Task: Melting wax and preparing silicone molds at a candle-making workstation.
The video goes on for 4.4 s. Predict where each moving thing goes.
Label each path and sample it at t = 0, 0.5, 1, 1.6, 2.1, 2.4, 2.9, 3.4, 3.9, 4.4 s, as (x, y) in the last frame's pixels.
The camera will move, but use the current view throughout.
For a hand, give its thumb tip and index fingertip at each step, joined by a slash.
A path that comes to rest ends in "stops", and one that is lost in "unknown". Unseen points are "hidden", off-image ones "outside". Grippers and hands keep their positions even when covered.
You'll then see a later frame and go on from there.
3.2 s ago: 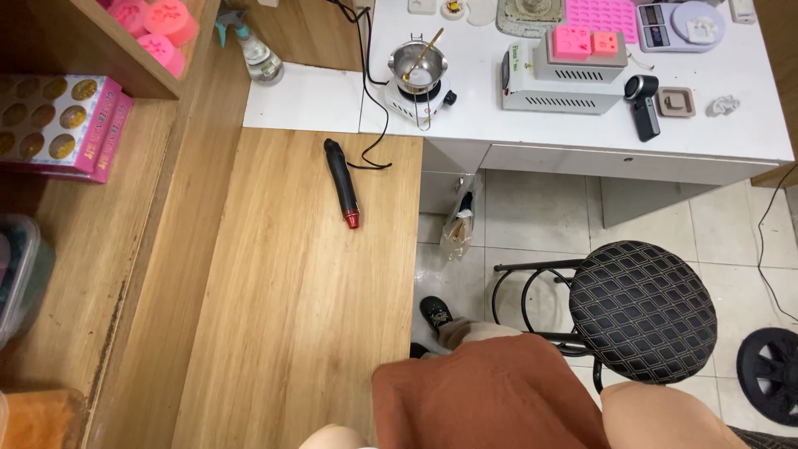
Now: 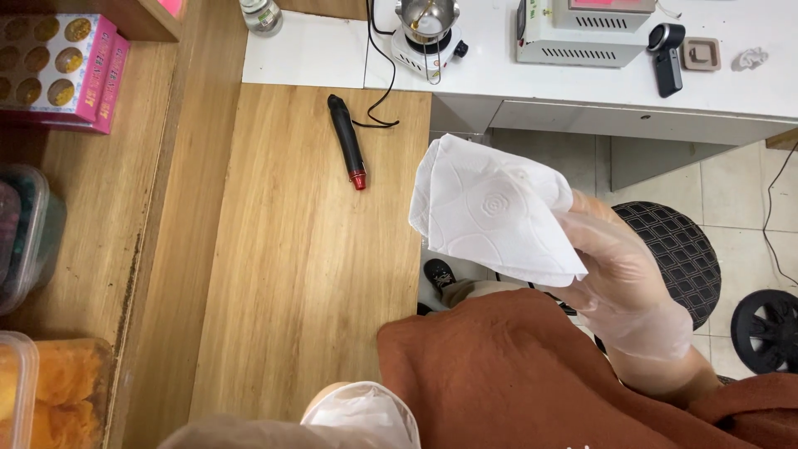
white paper tissue: (493, 210) (478, 209) (489, 214) (432, 276) (450, 305) (475, 241) (582, 29) (609, 7) outside outside
right hand: (555, 214)/(509, 200) (539, 210)/(499, 188) (547, 228)/(517, 192) (500, 285)/(480, 263) (489, 260)/(475, 247) (519, 201)/(508, 217) (592, 44)/(583, 6) (625, 27)/(612, 20) outside outside

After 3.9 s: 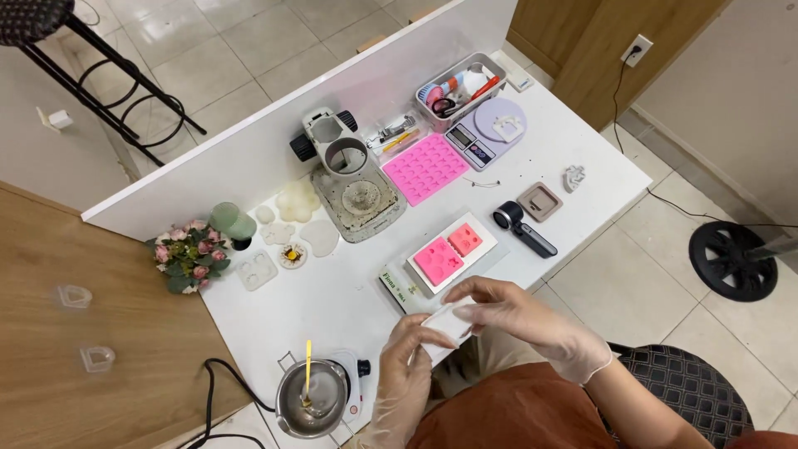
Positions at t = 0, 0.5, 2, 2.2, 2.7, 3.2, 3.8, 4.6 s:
white paper tissue: (446, 327) (472, 226) (442, 103) (448, 106) stops
gold stirring spoon: (308, 373) (308, 373) (308, 373) (308, 373) (308, 373) (308, 373) (308, 395) (313, 385)
left hand: (427, 352)/(450, 345) (458, 260)/(472, 238) (481, 219)/(460, 209) (486, 211)/(468, 206) (462, 250)/(451, 246) (368, 399)/(340, 405) (361, 419)/(368, 407) (368, 414)/(374, 413)
right hand: (463, 310)/(449, 303) (480, 222)/(471, 218) (446, 104)/(447, 94) (448, 95)/(453, 88) (444, 85)/(445, 83) (376, 273)/(368, 265) (306, 361)/(309, 361) (327, 372)/(330, 368)

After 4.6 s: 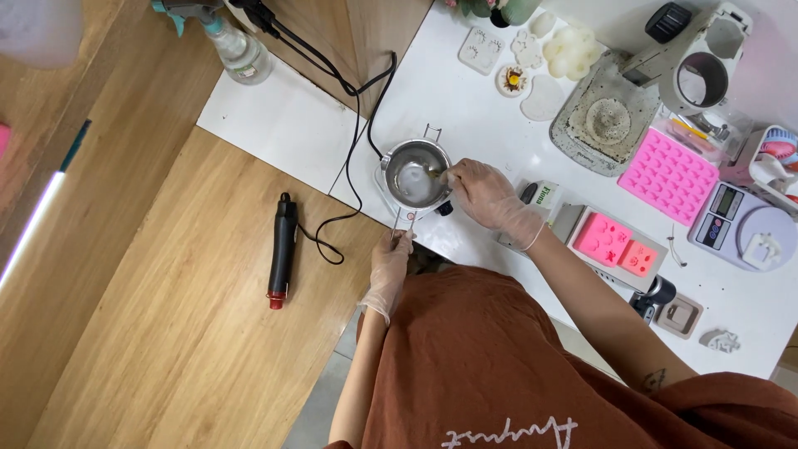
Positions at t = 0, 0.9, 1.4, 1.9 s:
gold stirring spoon: (440, 173) (429, 187) (432, 200) (441, 178)
right hand: (450, 179)/(449, 179) (441, 194)/(442, 190) (445, 200)/(443, 200) (447, 191)/(448, 183)

